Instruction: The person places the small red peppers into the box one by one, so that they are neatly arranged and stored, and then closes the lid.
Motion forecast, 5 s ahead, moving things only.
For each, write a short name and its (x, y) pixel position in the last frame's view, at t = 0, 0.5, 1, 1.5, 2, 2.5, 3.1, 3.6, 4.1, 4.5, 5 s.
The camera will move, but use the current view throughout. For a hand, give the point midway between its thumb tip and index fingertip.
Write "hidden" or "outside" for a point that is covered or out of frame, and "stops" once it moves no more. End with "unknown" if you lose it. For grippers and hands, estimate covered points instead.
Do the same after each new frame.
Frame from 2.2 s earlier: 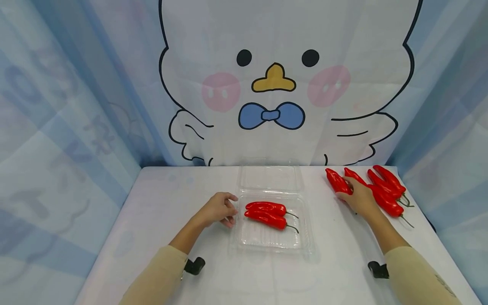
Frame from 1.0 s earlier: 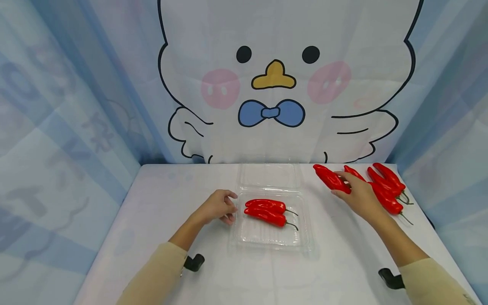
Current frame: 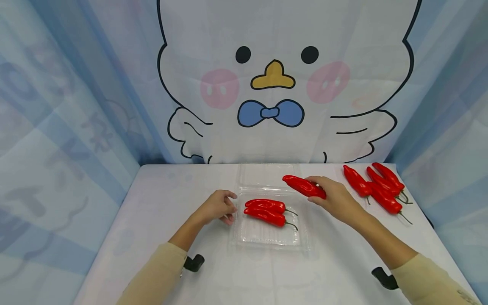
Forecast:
small red pepper: (304, 186) (291, 196) (278, 207) (270, 215) (264, 218) (263, 222) stops
right hand: (309, 190) (297, 199) (284, 211) (275, 218) (271, 221) (270, 224) (269, 225) stops

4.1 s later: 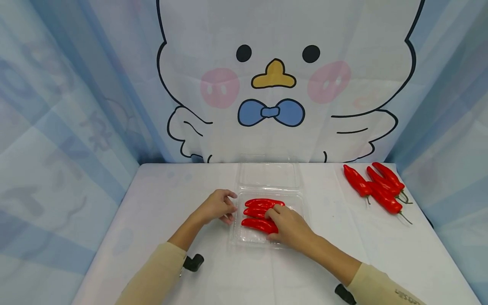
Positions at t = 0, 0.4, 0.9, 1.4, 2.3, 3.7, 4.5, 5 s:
right hand: (268, 229) (268, 228) (267, 227) (268, 226) (271, 226) (326, 189) (354, 178) (356, 178)

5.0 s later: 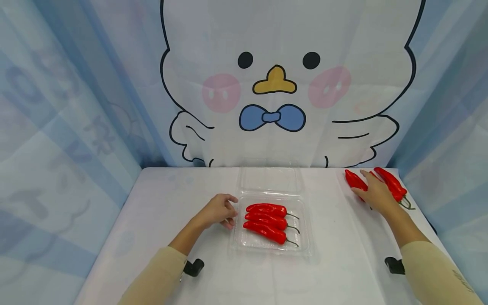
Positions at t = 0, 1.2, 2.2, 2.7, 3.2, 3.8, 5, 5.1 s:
small red pepper: (358, 184) (354, 186) (353, 185) (352, 185) (350, 184) (348, 184) (321, 186) (318, 187)
right hand: (357, 182) (356, 187) (355, 190) (354, 190) (354, 189) (351, 189) (325, 191) (322, 192)

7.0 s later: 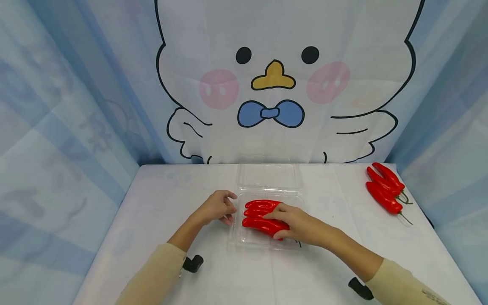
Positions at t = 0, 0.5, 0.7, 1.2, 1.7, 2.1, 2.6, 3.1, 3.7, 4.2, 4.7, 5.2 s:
small red pepper: (267, 226) (265, 232) (264, 233) (264, 236) stops
right hand: (270, 227) (268, 232) (267, 235) (265, 238) (266, 238) (271, 237) (270, 239) (273, 240) (273, 239) (275, 235) (283, 225) (306, 207)

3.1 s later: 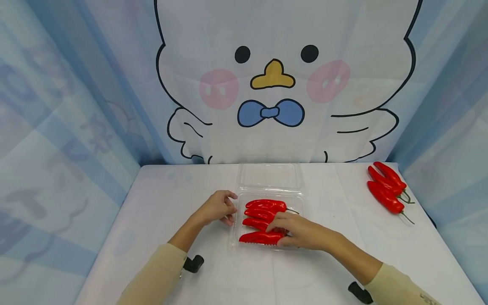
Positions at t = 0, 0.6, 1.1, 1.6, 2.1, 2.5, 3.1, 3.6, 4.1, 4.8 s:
right hand: (273, 239) (273, 238) (275, 234) (283, 225) (306, 207) (329, 193) (360, 187) (379, 193) (383, 198) (383, 202)

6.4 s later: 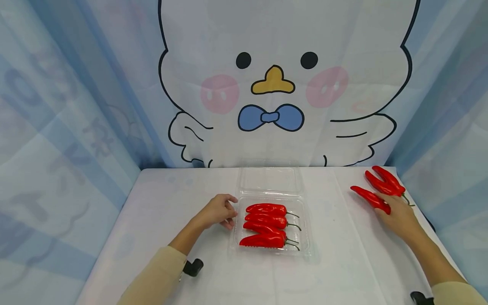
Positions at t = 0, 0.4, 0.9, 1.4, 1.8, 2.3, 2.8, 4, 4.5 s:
small red pepper: (371, 198) (362, 197) (343, 193) (323, 189) (308, 190) (291, 194) (281, 198) (269, 205) (269, 206)
right hand: (374, 203) (364, 201) (348, 197) (327, 193) (314, 193) (297, 196) (287, 199) (276, 204) (275, 203)

